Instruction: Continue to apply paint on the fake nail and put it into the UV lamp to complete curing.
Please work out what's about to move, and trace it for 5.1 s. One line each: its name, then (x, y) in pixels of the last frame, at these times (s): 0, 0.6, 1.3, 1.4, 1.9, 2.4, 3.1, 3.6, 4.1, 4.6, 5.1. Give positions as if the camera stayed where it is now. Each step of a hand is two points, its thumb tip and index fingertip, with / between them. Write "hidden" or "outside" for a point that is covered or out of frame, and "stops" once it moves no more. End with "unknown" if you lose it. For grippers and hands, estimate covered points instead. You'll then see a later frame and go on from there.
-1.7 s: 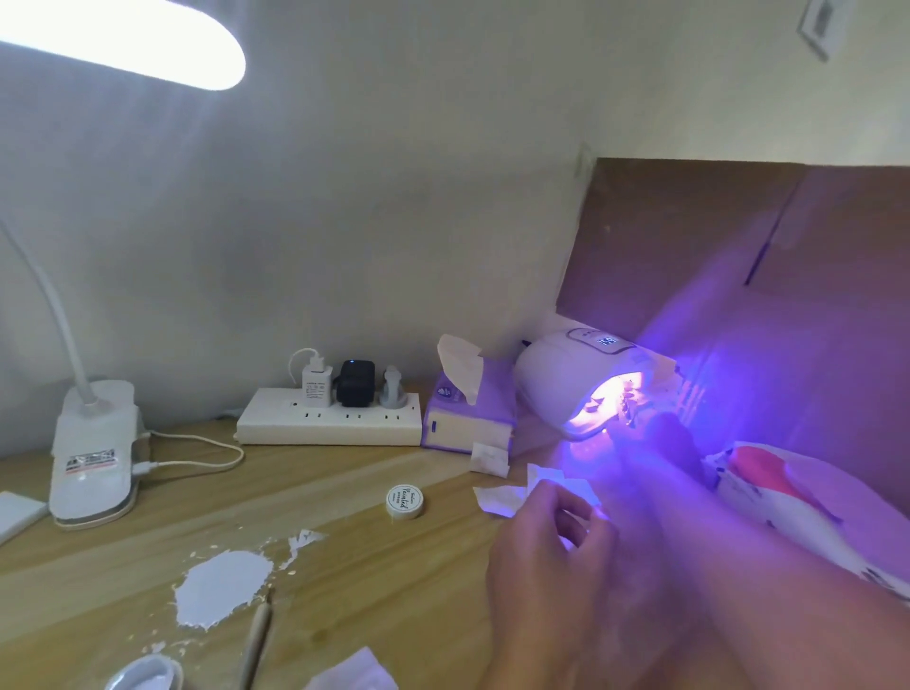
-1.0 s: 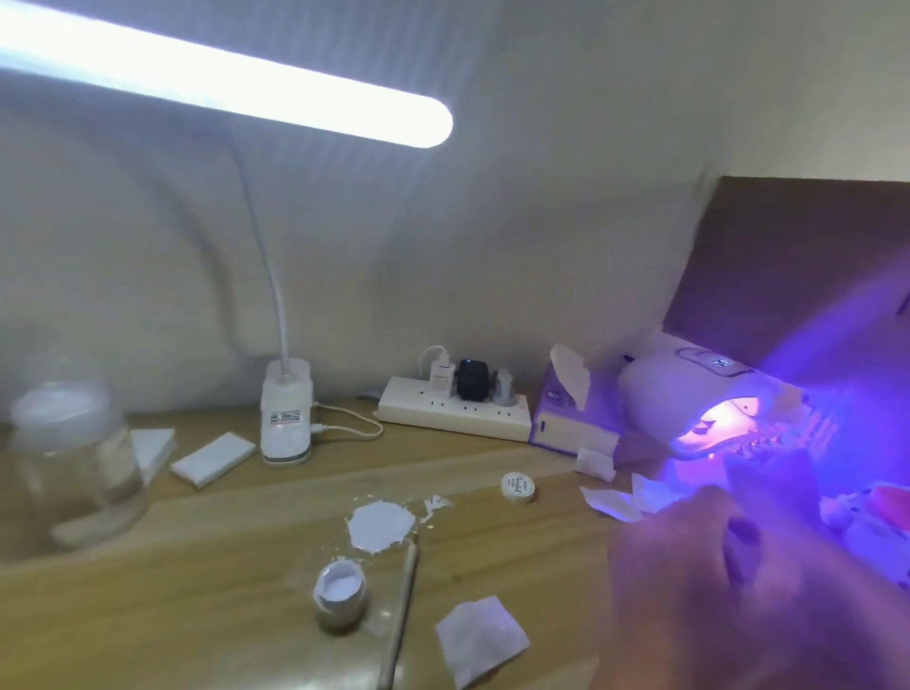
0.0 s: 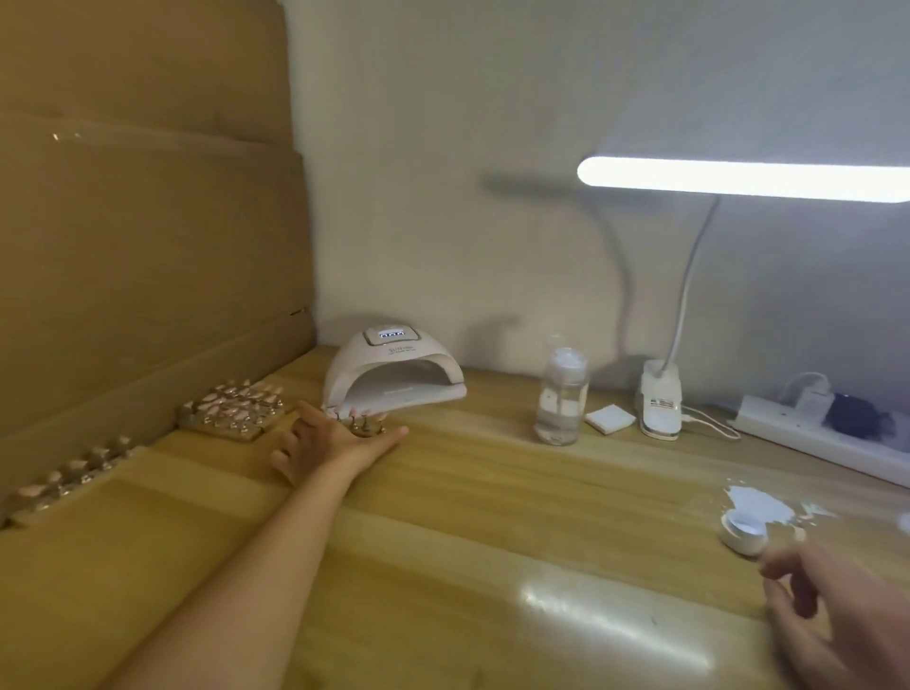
wooden nail holder strip: (355, 428) (643, 578) (672, 552) (672, 551) (693, 536) stops
white dotting pen: (799, 536) (799, 536) (810, 555) (812, 558) (874, 527) (829, 506) (811, 509) (859, 560) (756, 585) (739, 586) (732, 598)
pink fake nail on metal stand: hidden (620, 593) (598, 521) (598, 517) (595, 514) (604, 521) (643, 523) (672, 564) stops
pink fake nail on metal stand: hidden (637, 566) (638, 532) (636, 531) (628, 499) stops
left hand: (409, 427)/(305, 416) (637, 648)/(618, 486) (612, 546)/(607, 503) (604, 538)/(610, 515) (608, 530)/(600, 514) (605, 529)/(610, 525) (640, 531)/(640, 528) (673, 573)/(672, 570) (679, 574)/(672, 569) (674, 578)/(674, 571) (677, 574)/(681, 569)
right hand: (782, 588)/(779, 597) (789, 559)/(842, 577) (808, 555)/(794, 557) (831, 541)/(802, 549) (830, 514)/(855, 518) (807, 485)/(823, 506) (796, 487)/(807, 503) (770, 495)/(804, 528) (681, 546)/(699, 529) (669, 562)/(687, 521) (666, 567)/(695, 532)

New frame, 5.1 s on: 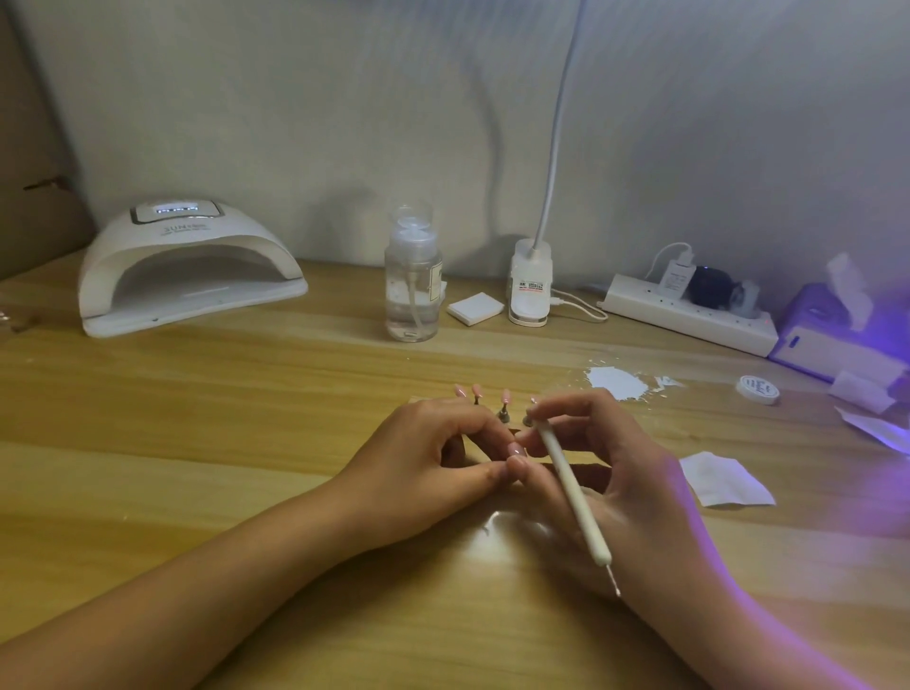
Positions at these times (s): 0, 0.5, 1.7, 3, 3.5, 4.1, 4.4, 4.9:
white dotting pen: (572, 491) (557, 497) (639, 462) (645, 462) (682, 463) (669, 406) (677, 409) (687, 456)
right hand: (502, 468)/(533, 423) (504, 470)/(525, 435) (546, 444)/(574, 455) (547, 445)/(576, 460) (590, 383)/(613, 408) (620, 369)/(640, 401) (640, 373)/(644, 398) (600, 392)/(623, 410)

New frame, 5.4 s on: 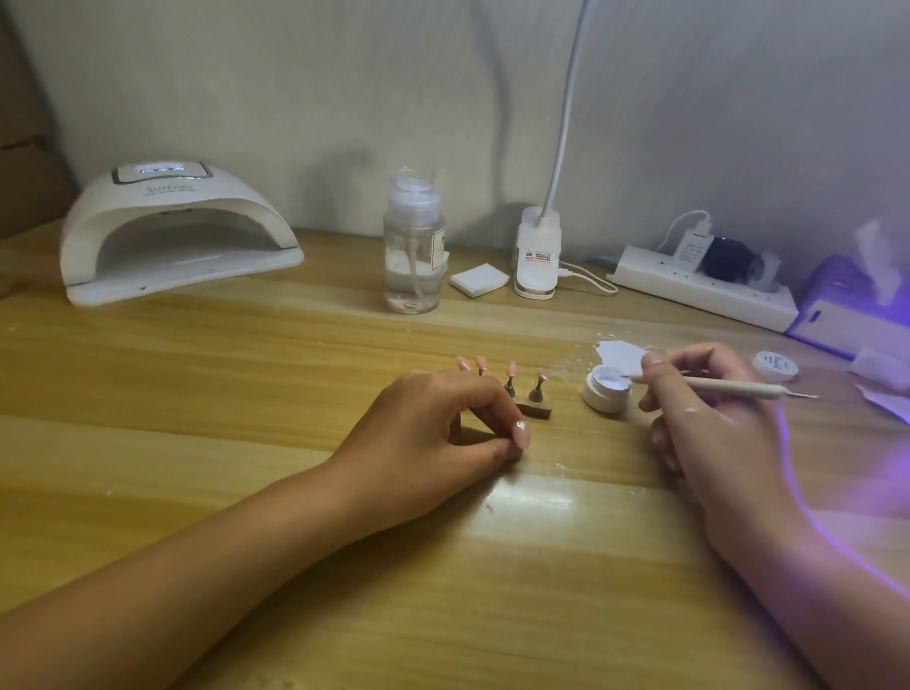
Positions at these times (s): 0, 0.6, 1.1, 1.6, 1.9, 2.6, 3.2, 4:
white dotting pen: (711, 386) (718, 425) (659, 441) stops
right hand: (647, 346)/(654, 369) (617, 350)/(622, 375) (563, 429)/(585, 442) (558, 430)/(589, 446) (554, 427)/(587, 445) (559, 422)/(590, 443) (561, 423)/(587, 445) (555, 429)/(585, 451)

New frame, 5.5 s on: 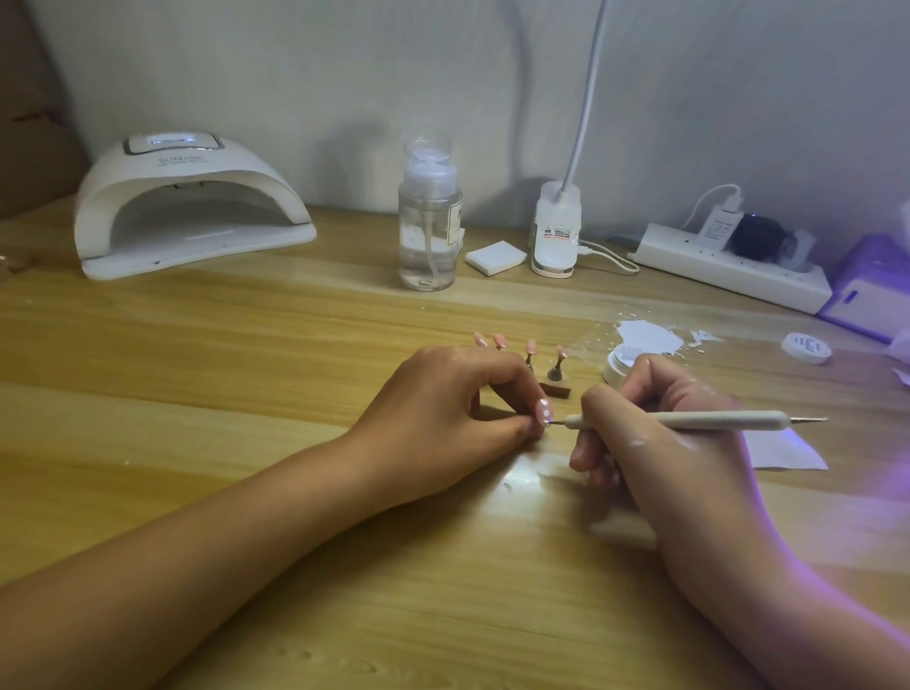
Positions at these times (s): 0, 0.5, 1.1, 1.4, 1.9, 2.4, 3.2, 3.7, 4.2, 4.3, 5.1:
white dotting pen: (684, 421) (698, 420) (702, 417) (706, 423) (690, 421) (688, 420) (743, 415) (730, 415) (735, 404) (746, 399) (773, 372)
pink fake nail on metal stand: (543, 413) (547, 418) (550, 420) (551, 413) (551, 422) (551, 423) (455, 319) (443, 335) (451, 337) stops
pink fake nail on metal stand: (479, 340) (479, 340) (479, 340) (479, 340) (479, 340) (479, 340) (479, 340) (479, 340) (482, 341) (485, 342) (574, 395)
left hand: (536, 429)/(550, 424) (536, 429)/(552, 425) (538, 426)/(555, 427) (545, 420)/(552, 421) (544, 432)/(555, 433) (547, 433)/(553, 430) (469, 334)/(469, 323) (457, 349)/(449, 342) (496, 357)/(480, 344) (494, 355)/(481, 353) (551, 413)/(565, 410)
right hand: (578, 411)/(606, 429) (596, 386)/(629, 419) (597, 386)/(627, 411) (591, 379)/(637, 413) (586, 405)/(623, 421) (585, 402)/(623, 424) (648, 352)/(676, 408) (631, 358)/(663, 409) (642, 326)/(646, 364) (660, 317)/(660, 356) (702, 317)/(717, 340)

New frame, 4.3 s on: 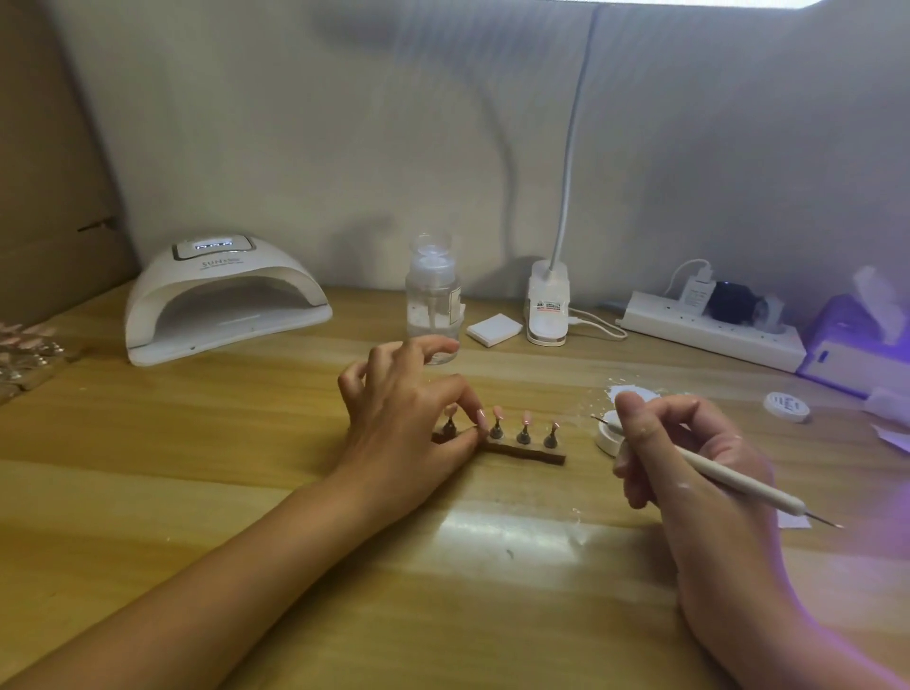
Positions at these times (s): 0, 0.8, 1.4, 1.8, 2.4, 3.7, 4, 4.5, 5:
white dotting pen: (708, 468) (739, 438) (676, 485) (674, 484) (673, 484) (675, 484) (673, 484) (730, 446) (696, 433)
pink fake nail on metal stand: (481, 424) (556, 471) (550, 488) stops
left hand: (493, 427)/(482, 425) (546, 480)/(557, 478) (543, 498)/(548, 493) stops
right hand: (628, 397)/(635, 429) (673, 389)/(688, 410) (587, 462)/(617, 484) (578, 469)/(611, 488) (579, 470)/(607, 487) (578, 465)/(608, 487) (584, 471)/(604, 487) (665, 378)/(678, 407) (636, 392)/(665, 422)

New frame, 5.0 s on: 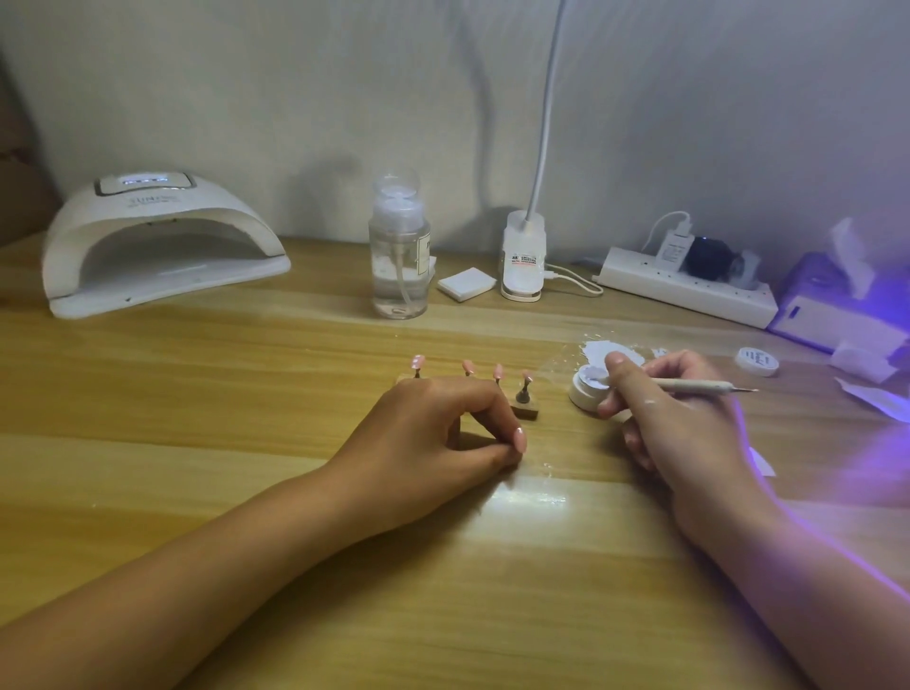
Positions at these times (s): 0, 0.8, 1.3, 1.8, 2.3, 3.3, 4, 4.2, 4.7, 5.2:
white dotting pen: (673, 386) (653, 442) (648, 441) (648, 441) (651, 442) (647, 440) (649, 440) (667, 441) (649, 441) (654, 442)
right hand: (613, 344)/(641, 375) (543, 422)/(590, 444) (547, 428)/(587, 439) (548, 429)/(587, 441) (550, 423)/(584, 442) (550, 420)/(584, 433) (552, 416)/(588, 434) (569, 409)/(609, 435) (547, 431)/(586, 452) (551, 430)/(587, 454)

